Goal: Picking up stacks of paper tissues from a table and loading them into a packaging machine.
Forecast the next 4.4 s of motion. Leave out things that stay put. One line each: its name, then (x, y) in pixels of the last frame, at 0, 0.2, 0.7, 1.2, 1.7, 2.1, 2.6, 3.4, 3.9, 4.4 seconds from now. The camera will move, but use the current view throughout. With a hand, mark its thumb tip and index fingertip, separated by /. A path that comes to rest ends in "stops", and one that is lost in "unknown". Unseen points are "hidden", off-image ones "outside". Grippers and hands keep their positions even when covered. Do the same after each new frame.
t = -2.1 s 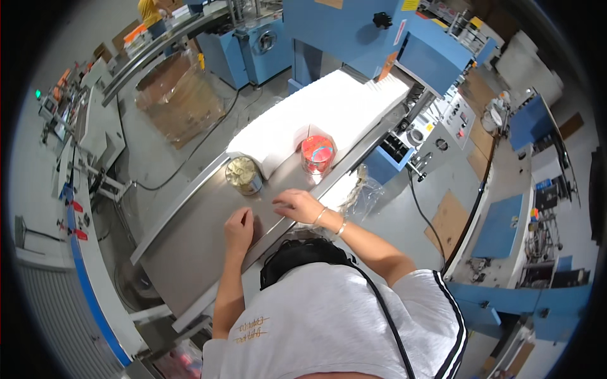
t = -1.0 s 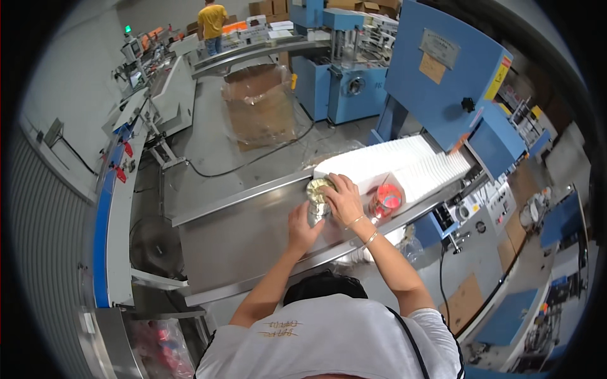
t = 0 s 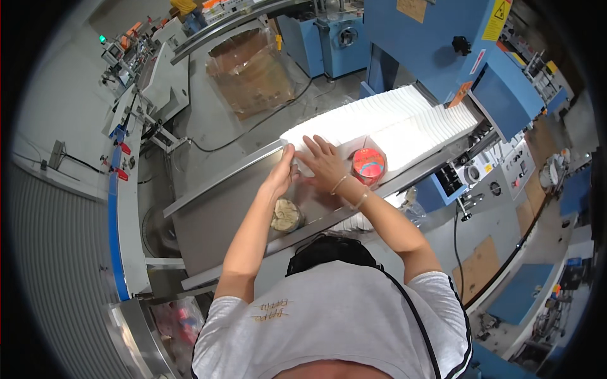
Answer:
long stack of white tissues: (356, 121) (353, 127) (353, 128) (347, 130) (346, 132) (348, 130) (349, 130) (341, 130) (340, 136) (261, 174)
left hand: (288, 146)/(294, 149) (289, 142)/(292, 146) (307, 143)/(295, 140) (305, 144)/(292, 143) (304, 145)/(292, 143) (304, 146)/(293, 145) (308, 146)/(299, 144) (299, 140)/(296, 143) (306, 142)/(292, 146) (223, 186)/(226, 183)
right hand: (308, 177)/(300, 155) (351, 174)/(346, 157) (410, 102)/(408, 98) (404, 93)/(405, 93) (406, 91)/(407, 92) (407, 93)/(406, 94) (401, 99)/(407, 101) (384, 89)/(397, 102) (373, 110)/(391, 105) (294, 150)/(320, 145)

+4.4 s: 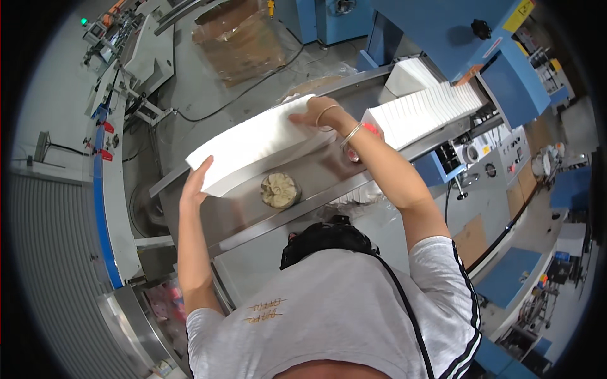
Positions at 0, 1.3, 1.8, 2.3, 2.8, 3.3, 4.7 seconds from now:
can with crumpled gold top: (280, 190) (370, 74) (386, 85) (386, 85) (386, 85) (386, 85) hidden
long stack of white tissues: (254, 144) (270, 147) (274, 146) (240, 166) (233, 186) (234, 190) (144, 334)
left hand: (212, 158)/(215, 154) (215, 167)/(208, 160) (217, 164)/(209, 159) (198, 181)/(192, 174) (189, 209)/(184, 198) (201, 206)/(206, 199) (145, 351)/(156, 349)
right hand: (290, 118)/(317, 113) (363, 94)/(391, 61) (349, 94)/(366, 91) (278, 144)/(309, 131) (281, 146)/(305, 142) (275, 179)/(277, 165) (126, 315)/(126, 311)

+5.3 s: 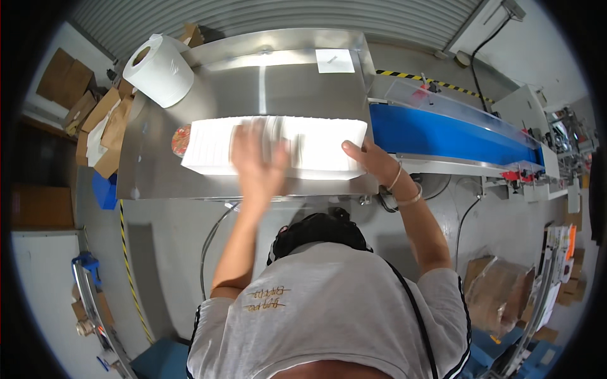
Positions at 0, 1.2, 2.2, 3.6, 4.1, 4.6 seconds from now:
long stack of white tissues: (275, 147) (254, 148) stops
white tissue bundle: hidden (370, 141) (476, 134) (476, 134) hidden hidden
white tissue bundle: hidden hidden (404, 123) (525, 134) stops
white tissue bundle: hidden hidden hidden (408, 116) (518, 117) (518, 117)
white tissue bundle: hidden hidden hidden hidden (397, 109) (405, 123)
left hand: (287, 147)/(258, 122) (348, 164)/(350, 147) (333, 164)/(331, 146) (323, 165)/(317, 146) (318, 170)/(322, 155) (311, 165)/(310, 148)
right hand: (342, 147)/(343, 146) (362, 151)/(355, 137) (397, 125)/(395, 126) (352, 148)/(347, 137) (368, 146)/(366, 120) (401, 129)/(410, 120)

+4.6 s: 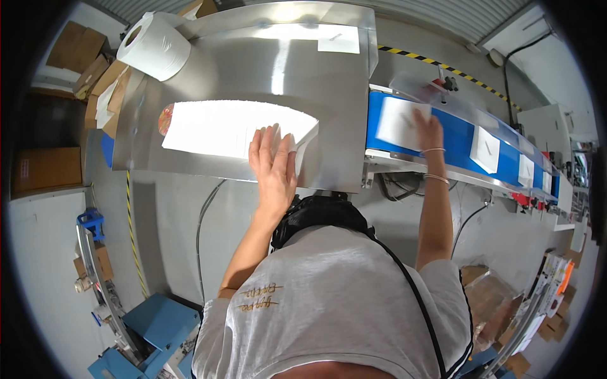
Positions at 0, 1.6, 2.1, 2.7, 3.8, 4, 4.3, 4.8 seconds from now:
white tissue bundle: (403, 123) (536, 172) (536, 172) (536, 172) hidden hidden hidden hidden
white tissue bundle: hidden (380, 122) (532, 169) (532, 169) (532, 169) (532, 169) (532, 169) hidden
white tissue bundle: hidden hidden (292, 129) (487, 145) stops
white tissue bundle: hidden hidden hidden (256, 124) (509, 154) stops
white tissue bundle: hidden hidden hidden hidden (244, 126) (274, 126) (397, 119) (507, 156)
left hand: (289, 154)/(289, 137) (275, 149)/(272, 133) (278, 150)/(277, 132) (265, 148)/(268, 134) (265, 144)/(263, 128) (256, 141)/(246, 123) (249, 141)/(249, 127) (248, 140)/(238, 121)
right hand: (408, 123)/(419, 115) (391, 117)/(396, 114) (304, 137)/(299, 115) (381, 121)/(392, 100) (292, 136)/(284, 112) (319, 119)/(319, 107) (411, 116)/(429, 113) (294, 124)/(297, 110)

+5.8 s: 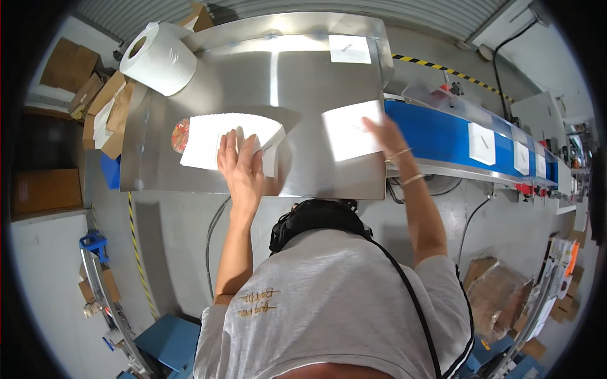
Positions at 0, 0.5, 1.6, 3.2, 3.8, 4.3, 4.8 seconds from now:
long stack of white tissues: (230, 142) (230, 142) (230, 142) (230, 142) (230, 142) (230, 142) (214, 138)
white tissue bundle: (353, 131) (432, 128) (432, 128) (432, 128) hidden hidden hidden
white tissue bundle: hidden (281, 140) (532, 165) (532, 165) (532, 165) hidden hidden
white tissue bundle: hidden hidden (270, 133) (490, 153) (490, 153) (490, 153) hidden
white tissue bundle: hidden hidden hidden (191, 143) (390, 122) (451, 135) (451, 135)
white tissue bundle: hidden hidden hidden hidden hidden (222, 140) (400, 124)
left hand: (259, 153)/(255, 136) (264, 156)/(268, 141) (253, 150)/(246, 135) (239, 152)/(242, 140) (229, 148)/(228, 133) (235, 150)/(236, 137) (217, 146)/(217, 132)
right hand: (367, 124)/(366, 120) (319, 143)/(317, 116) (285, 143)/(284, 125) (336, 128)/(344, 103) (408, 132)/(406, 116) (264, 143)/(257, 121) (416, 133)/(416, 115)

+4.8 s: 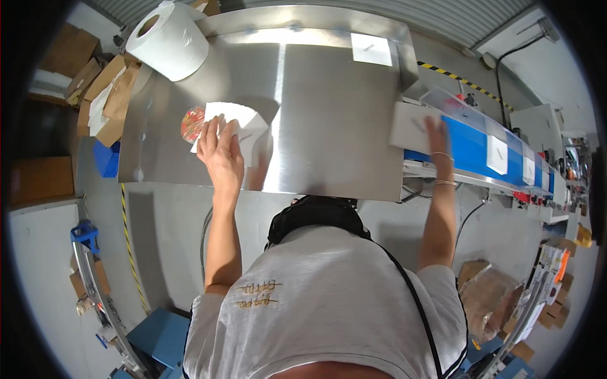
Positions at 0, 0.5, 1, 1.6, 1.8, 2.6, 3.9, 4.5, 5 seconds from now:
long stack of white tissues: (230, 130) (225, 123) (248, 126) (353, 146) (352, 145) (346, 143) hidden hidden hidden
white tissue bundle: (414, 128) (539, 174) (539, 174) (539, 174) (539, 174) hidden hidden hidden hidden
white tissue bundle: hidden (257, 127) (379, 129) (514, 160) (514, 160) (514, 160) hidden hidden hidden
white tissue bundle: hidden hidden hidden hidden hidden (446, 141) (559, 190) stops
white tissue bundle: hidden hidden hidden hidden hidden hidden (475, 146) (526, 169) (526, 169)
white tissue bundle: hidden hidden hidden hidden hidden hidden (349, 129) (439, 160) (478, 144)
left hand: (232, 139)/(233, 124) (239, 143)/(244, 130) (246, 140)/(236, 121) (350, 166)/(355, 146) (349, 165)/(358, 148) (339, 158)/(344, 140) (335, 146)/(336, 132) (430, 150)/(433, 140) (411, 146)/(411, 132)
right hand: (424, 136)/(425, 119) (275, 135)/(269, 114) (364, 122)/(365, 126) (453, 139)/(467, 128) (406, 151)/(412, 128) (454, 138)/(460, 137) (474, 138)/(478, 140) (456, 149)/(440, 145) (491, 144)/(493, 144)

